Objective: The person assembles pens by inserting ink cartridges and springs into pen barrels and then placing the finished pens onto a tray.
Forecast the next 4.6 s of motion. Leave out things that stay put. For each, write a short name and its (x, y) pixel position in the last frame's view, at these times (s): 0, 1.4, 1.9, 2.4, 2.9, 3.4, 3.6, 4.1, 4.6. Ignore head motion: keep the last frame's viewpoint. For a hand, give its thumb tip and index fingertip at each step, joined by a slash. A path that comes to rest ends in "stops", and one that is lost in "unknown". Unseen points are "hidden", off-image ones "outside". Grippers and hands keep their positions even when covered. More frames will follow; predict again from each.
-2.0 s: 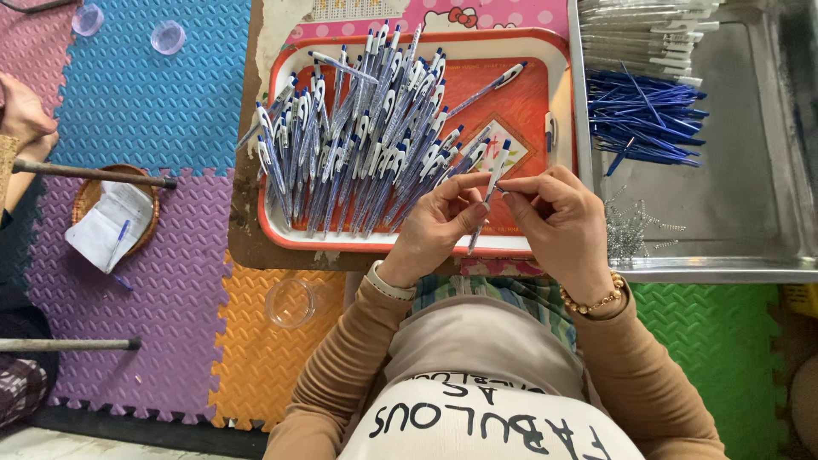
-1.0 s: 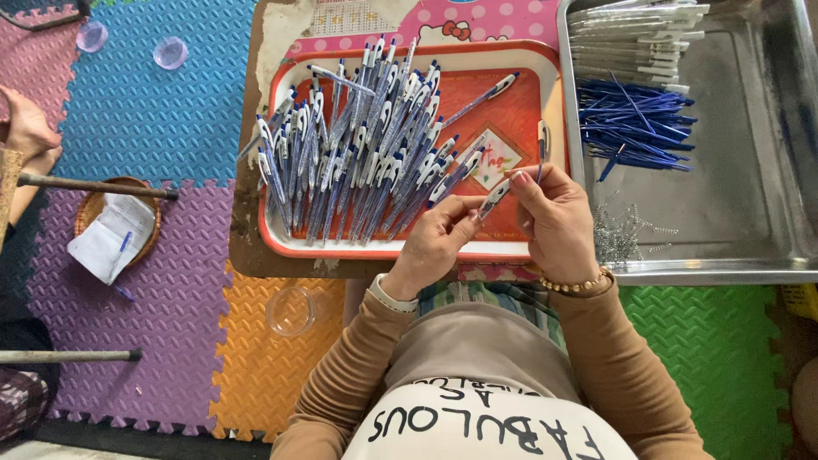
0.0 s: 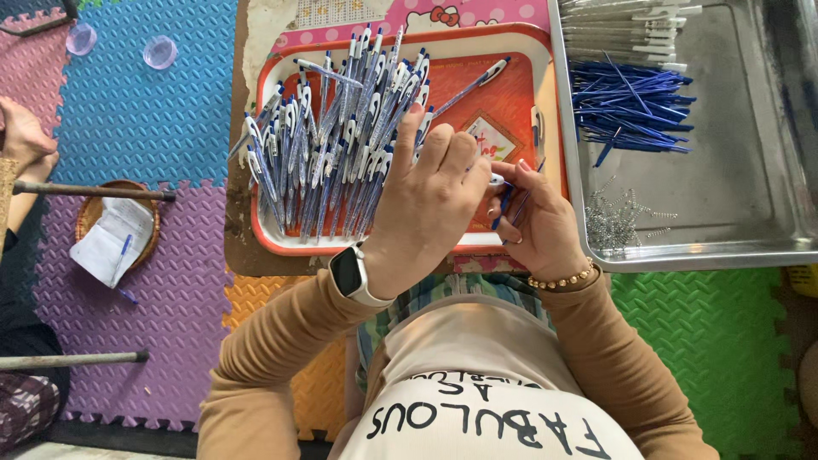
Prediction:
clear pen with white clip: (489, 179) (636, 242) (572, 207) (621, 88) (604, 9) hidden hidden hidden hidden
clear pen with white clip: (470, 87) (470, 87) (470, 87) (470, 87) (470, 87) (470, 87) (470, 87) (487, 88) (476, 163)
blue ink cartridge: (504, 187) (710, 159) (654, 47) hidden hidden hidden hidden hidden hidden
thin blue stick tool: (502, 208) (778, 192) (688, 54) (662, 29) (642, 9) (602, 70) (584, 97) (532, 176) (509, 160)
left hand: (471, 164)/(477, 161) (598, 226)/(608, 231) (555, 214)/(564, 198) (499, 201)/(504, 175) (477, 213)/(485, 200) (476, 213)/(485, 202) (468, 198)/(477, 189) (462, 99)/(478, 71) (465, 191)/(475, 155)
right hand: (524, 166)/(490, 167) (742, 179)/(742, 168) (650, 67)/(647, 60) (666, 77)/(663, 81) (650, 13)/outside (629, 37)/outside (639, 23)/outside (545, 178)/(523, 173) (517, 164)/(511, 150)

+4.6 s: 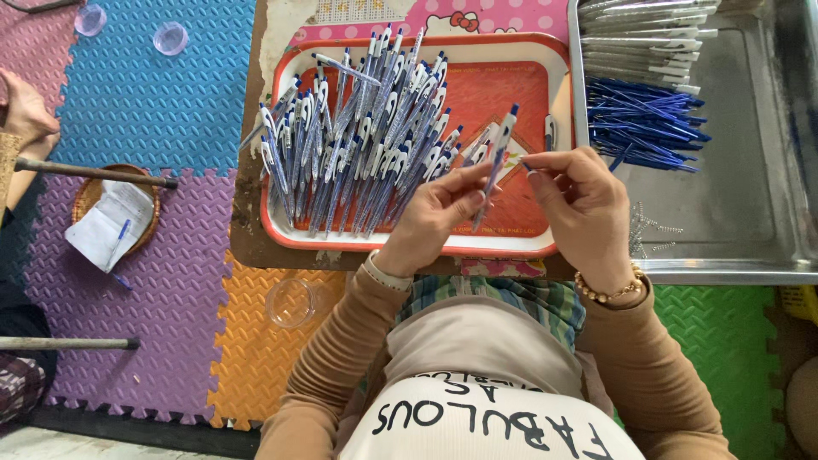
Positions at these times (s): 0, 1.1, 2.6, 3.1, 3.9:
clear pen with white clip: (495, 169) (496, 185) (487, 185) (472, 173) (563, 186)
blue ink cartridge: hidden hidden hidden (506, 190) (578, 213)
thin blue stick tool: (528, 167) (509, 186) (550, 192) (536, 212) (645, 236)
left hand: (482, 196)/(493, 161) (488, 218)/(491, 182) (462, 192)/(479, 179) (462, 164)/(474, 161) (564, 202)/(553, 199)
right hand: (536, 172)/(531, 158) (515, 190)/(510, 176) (562, 165)/(550, 153) (514, 190)/(501, 180) (587, 222)/(589, 208)

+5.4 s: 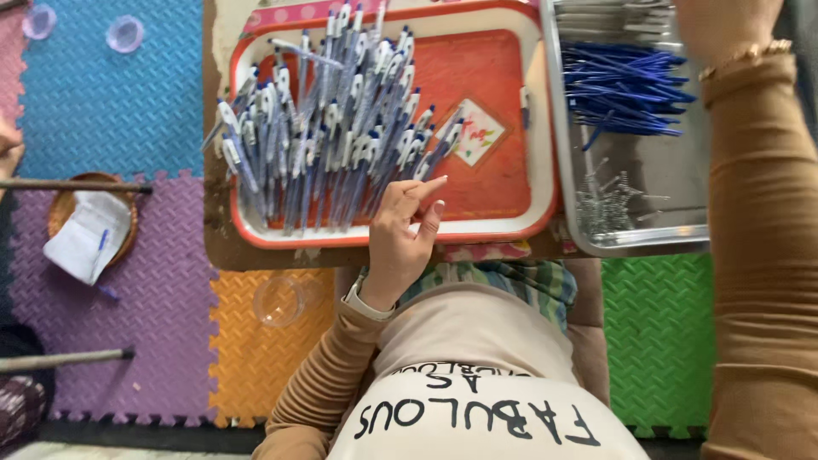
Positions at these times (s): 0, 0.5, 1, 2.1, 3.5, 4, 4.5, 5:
clear pen with white clip: (438, 153) (433, 145) (438, 150) (451, 199) (448, 207) (445, 188) (401, 180) (482, 198)
thin blue stick tool: hidden hidden (485, 203) (483, 190) hidden (502, 204) (514, 208) (561, 211)
left hand: (440, 203)/(446, 177) (442, 178)/(437, 160) (444, 149)/(439, 151) (471, 206)/(473, 173) (444, 214)/(468, 199) (451, 170)/(458, 165) (381, 167)/(401, 154) (482, 189)/(483, 183)

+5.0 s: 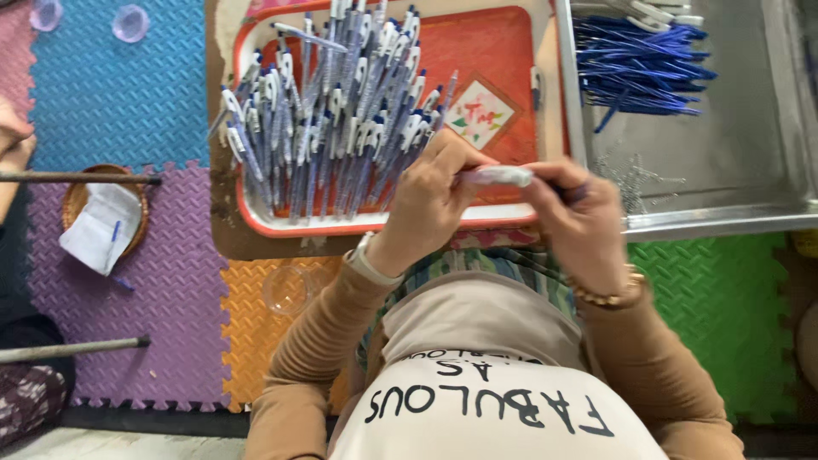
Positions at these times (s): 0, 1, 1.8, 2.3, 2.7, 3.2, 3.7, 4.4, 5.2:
clear pen with white clip: (492, 176) (576, 187) (528, 165) (516, 172) (514, 174) (516, 168) (774, 2) (759, 0) outside
clear pen with white clip: (445, 107) (445, 107) (445, 107) (445, 107) (445, 107) (445, 107) (445, 107) (445, 107) (450, 130)
thin blue stick tool: (575, 193) hidden hidden hidden hidden (552, 188) (810, 9) (681, 80) (506, 177)
left hand: (492, 171)/(493, 165) (559, 192)/(562, 176) (511, 175)/(517, 161) (508, 178)/(515, 162) (510, 178)/(515, 164) (518, 171)/(521, 156) (500, 185)/(507, 164) (464, 181)/(467, 170) (427, 139)/(428, 140)
right hand: (525, 178)/(519, 172) outside (613, 14)/outside outside unknown

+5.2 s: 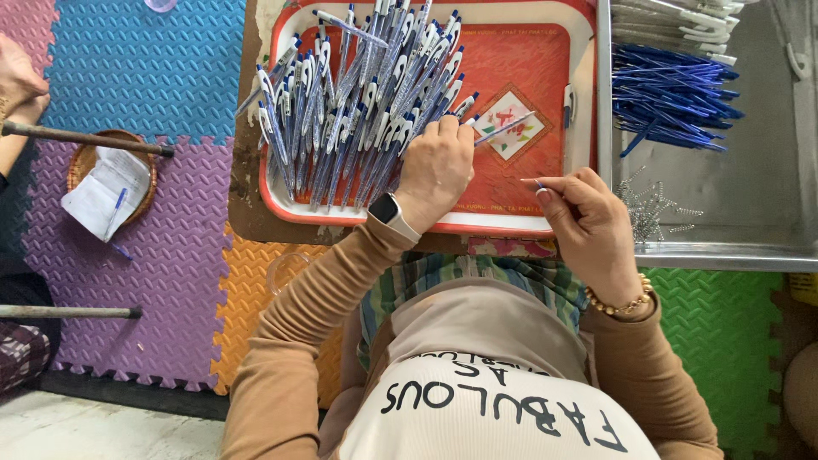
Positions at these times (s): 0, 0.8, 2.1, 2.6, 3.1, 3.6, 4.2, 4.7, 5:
clear pen with white clip: (488, 135) (489, 173) (501, 193) (498, 192) (501, 192) (492, 176) (496, 188) (491, 185) (488, 190)
thin blue stick tool: (541, 188) (516, 185) (514, 197) (510, 194) hidden hidden (596, 152) (594, 170) (614, 165)
left hand: (460, 142)/(461, 143) (482, 158)/(492, 141) (505, 196)/(503, 165) (499, 204)/(502, 170) (504, 204)/(501, 169) (496, 193)/(492, 159) (485, 195)/(505, 179) (491, 192)/(500, 168) (480, 198)/(495, 182)
right hand: (542, 189)/(533, 179) (520, 188)/(517, 173) (515, 197)/(515, 184) (516, 196)/(515, 183) (519, 196)/(517, 182) (511, 186)/(509, 172) (565, 132)/(539, 142) (567, 142)/(544, 146) (600, 135)/(571, 130)

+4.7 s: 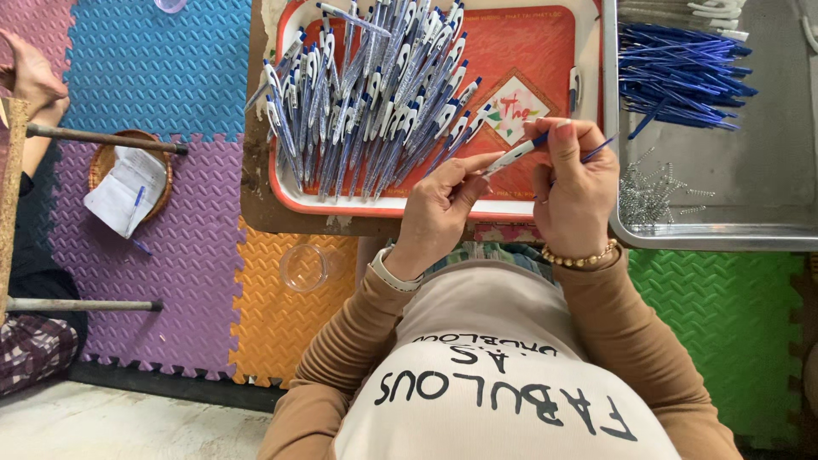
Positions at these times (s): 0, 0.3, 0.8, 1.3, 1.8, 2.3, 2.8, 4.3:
clear pen with white clip: (491, 169) (489, 174) (515, 149) (432, 124) (509, 142) (671, 222) (600, 191) (744, 35)
blue ink cartridge: hidden hidden hidden (496, 143) (558, 169) (706, 97) hidden hidden
thin blue stick tool: (594, 151) (615, 146) (547, 183) (570, 170) (646, 194) (787, 120) hidden hidden
left hand: (491, 176)/(500, 152) (481, 183)/(496, 167) (503, 126)/(496, 139) (417, 116)/(439, 103) (543, 154)/(537, 149) (640, 205)/(641, 211) (587, 193)/(600, 177) (465, 150)/(457, 134)
right hand: (566, 123)/(545, 130) (600, 115)/(572, 112) (549, 131)/(514, 135) (527, 155)/(522, 150) (582, 185)/(578, 171) (748, 124)/(750, 113) unknown

